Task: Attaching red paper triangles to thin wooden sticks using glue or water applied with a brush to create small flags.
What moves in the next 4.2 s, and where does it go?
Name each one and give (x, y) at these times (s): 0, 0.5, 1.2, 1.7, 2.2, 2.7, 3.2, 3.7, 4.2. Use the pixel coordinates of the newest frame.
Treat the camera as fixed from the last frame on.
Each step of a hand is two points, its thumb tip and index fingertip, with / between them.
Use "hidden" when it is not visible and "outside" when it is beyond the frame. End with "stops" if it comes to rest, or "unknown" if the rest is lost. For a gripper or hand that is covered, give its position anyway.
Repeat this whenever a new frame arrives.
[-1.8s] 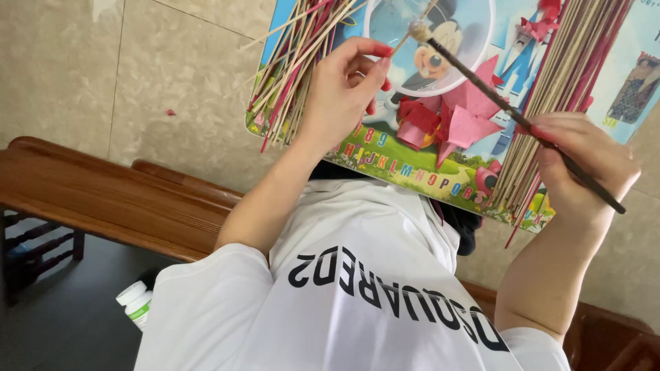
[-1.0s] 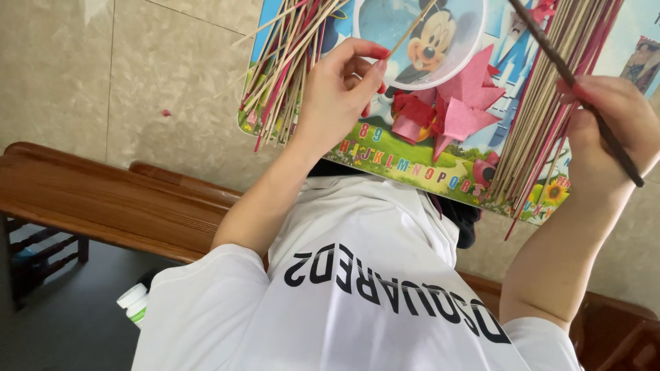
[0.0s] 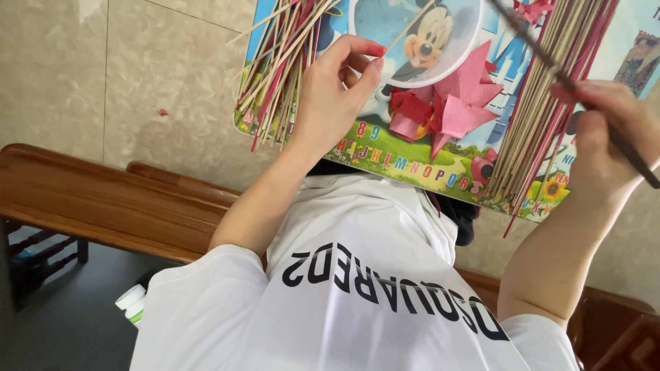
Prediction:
dark-handled paintbrush: (560, 75) (552, 79) (533, 93) (546, 81) (554, 78) (514, 92) (551, 74) (552, 79) (571, 71)
thin wooden stick: (409, 26) (406, 28) (405, 29) (404, 30) (405, 30) (396, 30) stops
left hand: (380, 66)/(378, 54) (378, 68)/(379, 46) (376, 65)/(379, 44) (374, 63)/(378, 42) (376, 64)/(381, 43) (373, 61)/(376, 38) (370, 63)/(376, 40) stops
right hand: (588, 112)/(586, 92) (583, 113)/(578, 98) (544, 136)/(539, 123) (558, 125)/(567, 110) (568, 118)/(568, 108) (530, 133)/(534, 124) (567, 119)/(568, 107) (560, 124)/(565, 116) (576, 119)/(580, 110)

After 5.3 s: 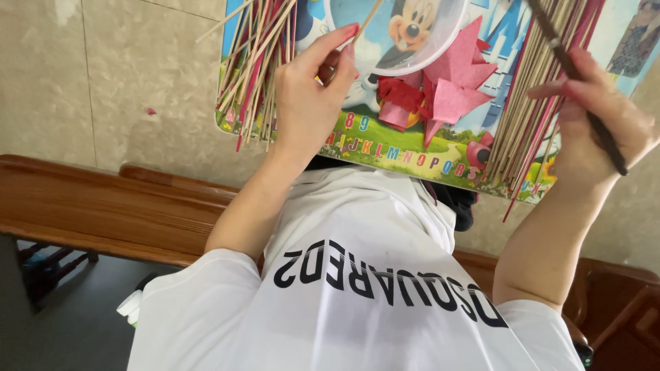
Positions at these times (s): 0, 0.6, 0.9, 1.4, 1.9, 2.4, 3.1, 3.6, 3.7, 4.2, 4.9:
dark-handled paintbrush: (556, 45) (537, 39) (528, 51) (501, 83) (502, 24) (523, 17) stops
thin wooden stick: (370, 14) (373, 15) (369, 13) (365, 15) (367, 16) (613, 140) (621, 186) (612, 189) (615, 191) (584, 213) (621, 145)
red paper triangle: (452, 103) (452, 103) (452, 103) (452, 103) (452, 103) (450, 118) (448, 134) (453, 135) (509, 158) outside outside
left hand: (349, 52)/(350, 26) (351, 52)/(355, 33) (348, 49)/(353, 30) (344, 47)/(350, 29) (357, 41)/(359, 11) (495, 126)/(488, 108) (439, 128)/(422, 114) (437, 136)/(430, 129) (479, 151)/(478, 140) outside outside
right hand: (567, 97)/(569, 85) (548, 85)/(551, 74) (541, 101)/(546, 92) (520, 125)/(524, 115) (508, 48)/(516, 32) (640, 138)/(580, 123) (654, 186)/(595, 185) (646, 187)/(591, 189) outside/(600, 187) (636, 197)/(598, 195) (613, 158)/(577, 157)

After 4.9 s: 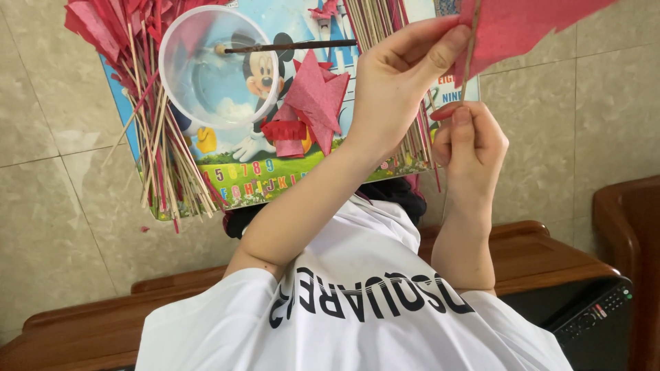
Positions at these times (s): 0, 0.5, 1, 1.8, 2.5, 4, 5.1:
thin wooden stick: (463, 93) (461, 93) (459, 92) (452, 94) (450, 93) (449, 84) (436, 89)
red paper triangle: (510, 23) (503, 28) (497, 34) (484, 36) (485, 38) (476, 35) (459, 41)
left hand: (450, 45)/(458, 30) (449, 53)/(457, 28) (445, 50)/(454, 24) (444, 49)/(452, 21) (446, 48)/(445, 27) (427, 32)/(438, 24) (404, 23)/(422, 28)
right hand: (462, 107)/(439, 118) (462, 106)/(438, 117) (460, 106)/(439, 116) (453, 109)/(454, 83) (450, 111)/(451, 99) (452, 105)/(451, 93) (442, 115)/(441, 102)

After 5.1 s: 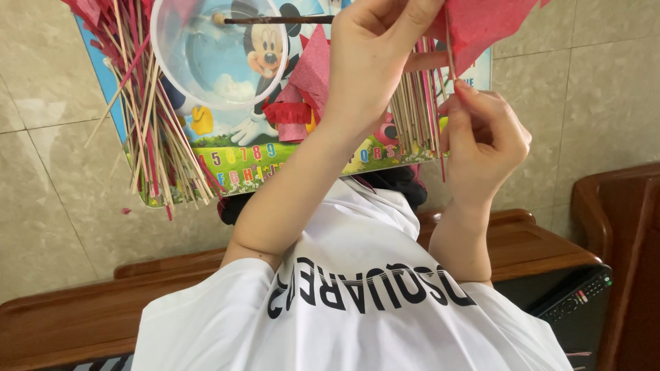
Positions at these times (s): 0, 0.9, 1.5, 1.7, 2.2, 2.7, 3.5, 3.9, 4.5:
thin wooden stick: (453, 72) (471, 61) (467, 73) (468, 77) (462, 72) (463, 89) (456, 92) (459, 90) (453, 73)
red paper triangle: (485, 19) (490, 18) (491, 21) (481, 21) (479, 23) (505, 25) (498, 31) (504, 29) (468, 22)
left hand: outside/(446, 1) (463, 36)/(466, 18) (460, 37)/(466, 23) (459, 34)/(456, 23) (445, 18)/(452, 19) (457, 34)/(464, 18) (445, 16)/(455, 22) (457, 21)/(462, 31) (444, 21)/(451, 21)
right hand: (457, 101)/(458, 87) (470, 83)/(471, 78) (466, 92)/(467, 80) (466, 82)/(475, 67) (459, 88)/(464, 69) (466, 91)/(483, 70) (458, 94)/(457, 99) (464, 93)/(461, 102) (453, 85)/(449, 85)

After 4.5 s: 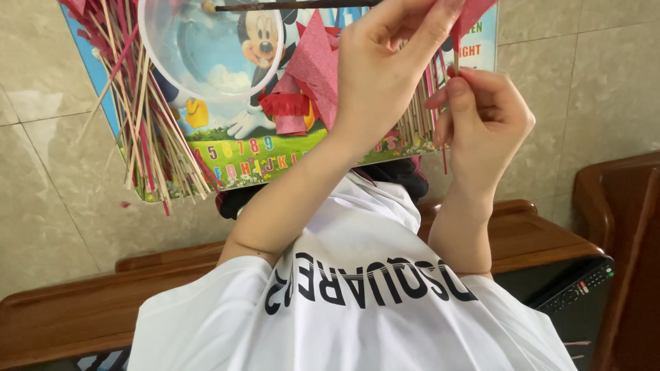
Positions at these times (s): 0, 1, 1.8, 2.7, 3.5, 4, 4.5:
thin wooden stick: (456, 66) (444, 73) (429, 87) (451, 119) (451, 106) (467, 95) (469, 85)
red paper triangle: (472, 12) (443, 19) (422, 24) (414, 49) (530, 23) (523, 18) (498, 13)
left hand: (448, 12)/(454, 11) (446, 3)/(463, 4) outside (437, 14)/(466, 53) (463, 5)/(446, 42) (480, 45)/(480, 38) (468, 56)/(474, 51)
right hand: (456, 78)/(452, 78) (446, 84)/(436, 91) (431, 97)/(422, 101) (462, 131)/(440, 143) (449, 120)/(432, 115) (462, 110)/(443, 106) (469, 100)/(447, 96)

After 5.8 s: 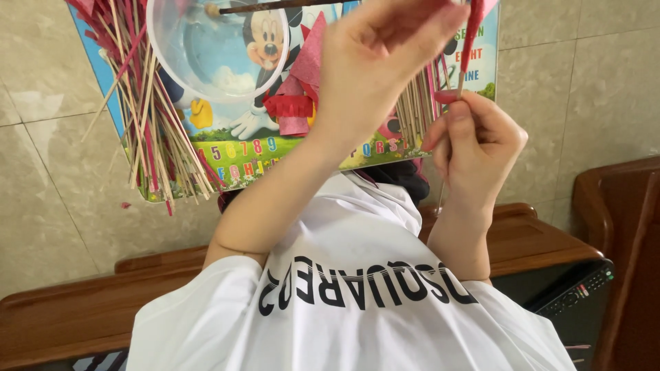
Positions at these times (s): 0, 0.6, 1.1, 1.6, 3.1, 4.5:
thin wooden stick: (460, 85) (303, 102) hidden hidden hidden hidden
red paper triangle: (480, 14) (344, 1) hidden hidden hidden hidden
red paper triangle: (310, 58) (310, 58) (310, 58) (310, 58) (310, 58) (341, 73)
left hand: (448, 29)/(453, 1) (293, 66)/(298, 45) unknown
right hand: (459, 102)/(442, 97) (406, 94)/(384, 63) (390, 94)/(377, 71) (386, 95)/(374, 72) (398, 65)/(403, 53) (357, 87)/(368, 63)

